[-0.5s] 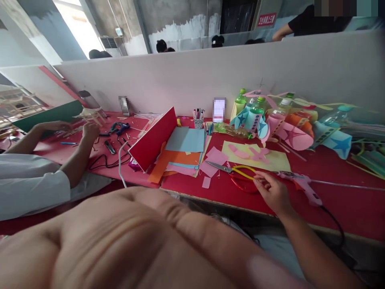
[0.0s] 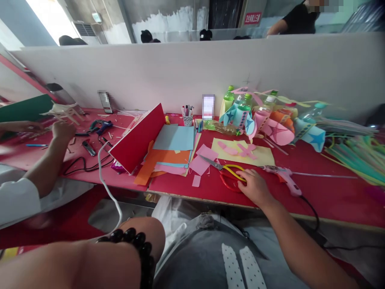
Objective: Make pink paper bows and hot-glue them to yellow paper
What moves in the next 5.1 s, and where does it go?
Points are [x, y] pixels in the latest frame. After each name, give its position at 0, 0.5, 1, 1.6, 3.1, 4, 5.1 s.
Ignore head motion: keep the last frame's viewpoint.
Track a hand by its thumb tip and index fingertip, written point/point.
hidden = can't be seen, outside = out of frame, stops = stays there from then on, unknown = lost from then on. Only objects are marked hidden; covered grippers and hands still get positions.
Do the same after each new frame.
scissors with yellow and red handles: [224, 169] [241, 182] [249, 186] [246, 180] [244, 179] [244, 179] [245, 184]
rectangular pink paper sheet: [203, 159] [203, 159] [206, 156] [201, 160] [182, 161] [172, 162] [169, 162]
pink bow-shaped paper cutout: [247, 151] [247, 151] [247, 151] [247, 151] [249, 162] [245, 154] [244, 153]
left hand: [67, 115]/[101, 116] [197, 188]/[208, 174] [212, 169]/[208, 155] [196, 165]/[200, 158] [224, 150]/[224, 148] [203, 164]/[204, 151] [195, 170]/[196, 161]
right hand: [241, 180]/[236, 172] [263, 199]/[256, 189] [269, 204]/[262, 193] [255, 178]/[250, 170] [251, 188]/[249, 171] [248, 181]/[244, 171] [257, 196]/[248, 182]

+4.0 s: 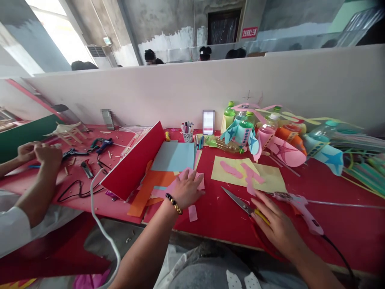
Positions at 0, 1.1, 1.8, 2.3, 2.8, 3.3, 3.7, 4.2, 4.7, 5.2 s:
scissors with yellow and red handles: [251, 212] [252, 216] [199, 176] [180, 167] [185, 169] stops
pink hot glue gun: [300, 206] [300, 206] [300, 206] [300, 206] [300, 206] [295, 206] [299, 200] [299, 198] [302, 200] [302, 200]
rectangular pink paper sheet: [171, 186] [168, 186] [170, 179] [165, 177] [163, 185] stops
pink bow-shaped paper cutout: [250, 181] [249, 182] [249, 182] [249, 182] [249, 182] [249, 182] [237, 188] [232, 186] [226, 173] [225, 174]
narrow pink paper strip: [254, 173] [254, 173] [254, 173] [254, 173] [254, 173] [254, 173] [254, 173] [254, 173] [245, 178] [246, 192]
yellow paper sheet: [269, 179] [269, 179] [269, 179] [269, 179] [269, 179] [269, 179] [265, 193] [264, 193] [265, 188] [265, 188]
left hand: [204, 191]/[205, 175] [196, 197]/[196, 185] [179, 195]/[176, 181] [176, 197]/[175, 184] [199, 194]/[198, 185] [236, 194]/[237, 183] [230, 195]/[230, 189] [230, 197]/[229, 186] [223, 187]/[228, 182] [220, 184]/[225, 182]
right hand: [255, 214]/[250, 200] [268, 234]/[255, 214] [204, 187]/[200, 178] [184, 176]/[183, 171] [304, 216]/[310, 209] [303, 219]/[302, 215] [304, 213]/[307, 207] [298, 204]/[301, 195] [244, 200]/[241, 187] [249, 206]/[245, 199]

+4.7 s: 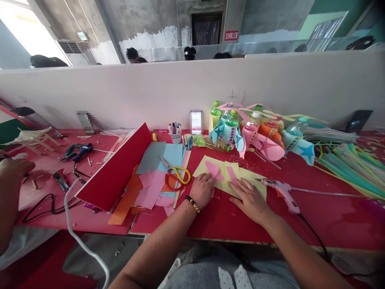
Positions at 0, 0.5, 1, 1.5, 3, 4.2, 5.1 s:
rectangular pink paper sheet: [151, 189] [151, 189] [151, 189] [151, 189] [151, 189] [152, 190] [208, 220]
pink bow-shaped paper cutout: [215, 173] [214, 173] [220, 179] [219, 180] [216, 183] [221, 177] [221, 177]
narrow pink paper strip: [232, 176] [234, 190] [233, 188] [235, 186] [234, 191] stops
left hand: [212, 186]/[217, 181] [210, 184]/[215, 181] [215, 187]/[220, 185] [216, 185]/[217, 175] [217, 189]/[216, 180] [157, 180]/[155, 173] [198, 228]/[207, 233]
right hand: [233, 197]/[230, 184] [238, 202]/[234, 196] [236, 202]/[233, 191] [236, 201]/[234, 190] [236, 202]/[232, 190] [238, 203]/[236, 192] [236, 214]/[231, 200]

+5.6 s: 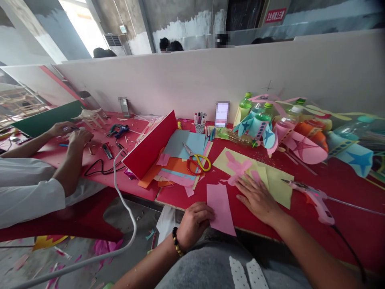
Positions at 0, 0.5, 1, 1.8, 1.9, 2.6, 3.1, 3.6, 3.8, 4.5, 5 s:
rectangular pink paper sheet: [221, 209] [219, 198] [217, 195] [218, 194] [218, 194] [218, 194] [218, 194] [218, 195] [219, 194] [234, 165] [235, 160]
left hand: [211, 217]/[217, 222] [210, 205]/[212, 204] [210, 197]/[211, 184] [217, 211]/[221, 198] [217, 211]/[221, 198] [217, 211]/[221, 199] [219, 213]/[221, 200] [218, 212]/[221, 200] [218, 212]/[221, 200] [224, 161]/[221, 158] [233, 158]/[228, 161]
right hand: [239, 195]/[234, 182] [231, 210]/[228, 200] [228, 197]/[230, 203] [230, 196]/[232, 203] [230, 196]/[232, 203] [229, 197]/[233, 201] [228, 194]/[226, 187] [224, 191]/[225, 189] [224, 191]/[223, 186] [239, 166]/[241, 169] [240, 162]/[240, 165]

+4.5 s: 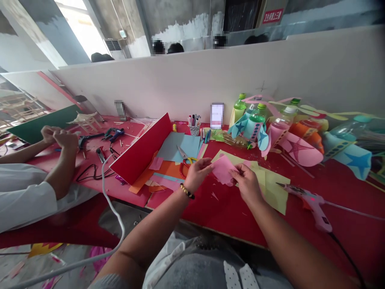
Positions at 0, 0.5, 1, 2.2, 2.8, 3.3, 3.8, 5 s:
rectangular pink paper sheet: [224, 169] [227, 164] [227, 167] [231, 168] [226, 161] [227, 164] [228, 174] [225, 181]
left hand: [215, 165]/[213, 161] [224, 162]/[220, 165] [224, 163]/[220, 167] [227, 166]/[221, 173] [223, 159]/[215, 167] [225, 162]/[217, 169] [224, 162]/[220, 170] [226, 166]/[226, 169]
right hand: [231, 170]/[233, 172] [232, 165]/[232, 168] [232, 166]/[235, 173] [237, 164]/[240, 172] [231, 167]/[234, 173] [232, 166]/[233, 171] [229, 169]/[227, 167] [228, 171]/[229, 174]

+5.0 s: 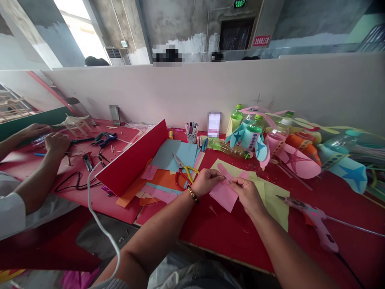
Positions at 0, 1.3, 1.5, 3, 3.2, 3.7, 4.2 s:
rectangular pink paper sheet: [224, 193] [230, 196] [230, 191] [225, 173] [225, 173] [198, 165] [181, 186]
left hand: [226, 177]/[225, 181] [227, 187]/[219, 190] [224, 181]/[217, 186] [225, 177]/[219, 180] [224, 177]/[217, 179] [196, 171]/[195, 174] [177, 192]/[179, 196]
right hand: [228, 183]/[228, 186] [231, 181]/[233, 186] [234, 180]/[235, 185] [235, 178]/[237, 183] [238, 176]/[239, 181] [203, 191]/[202, 188] [181, 172]/[184, 173]

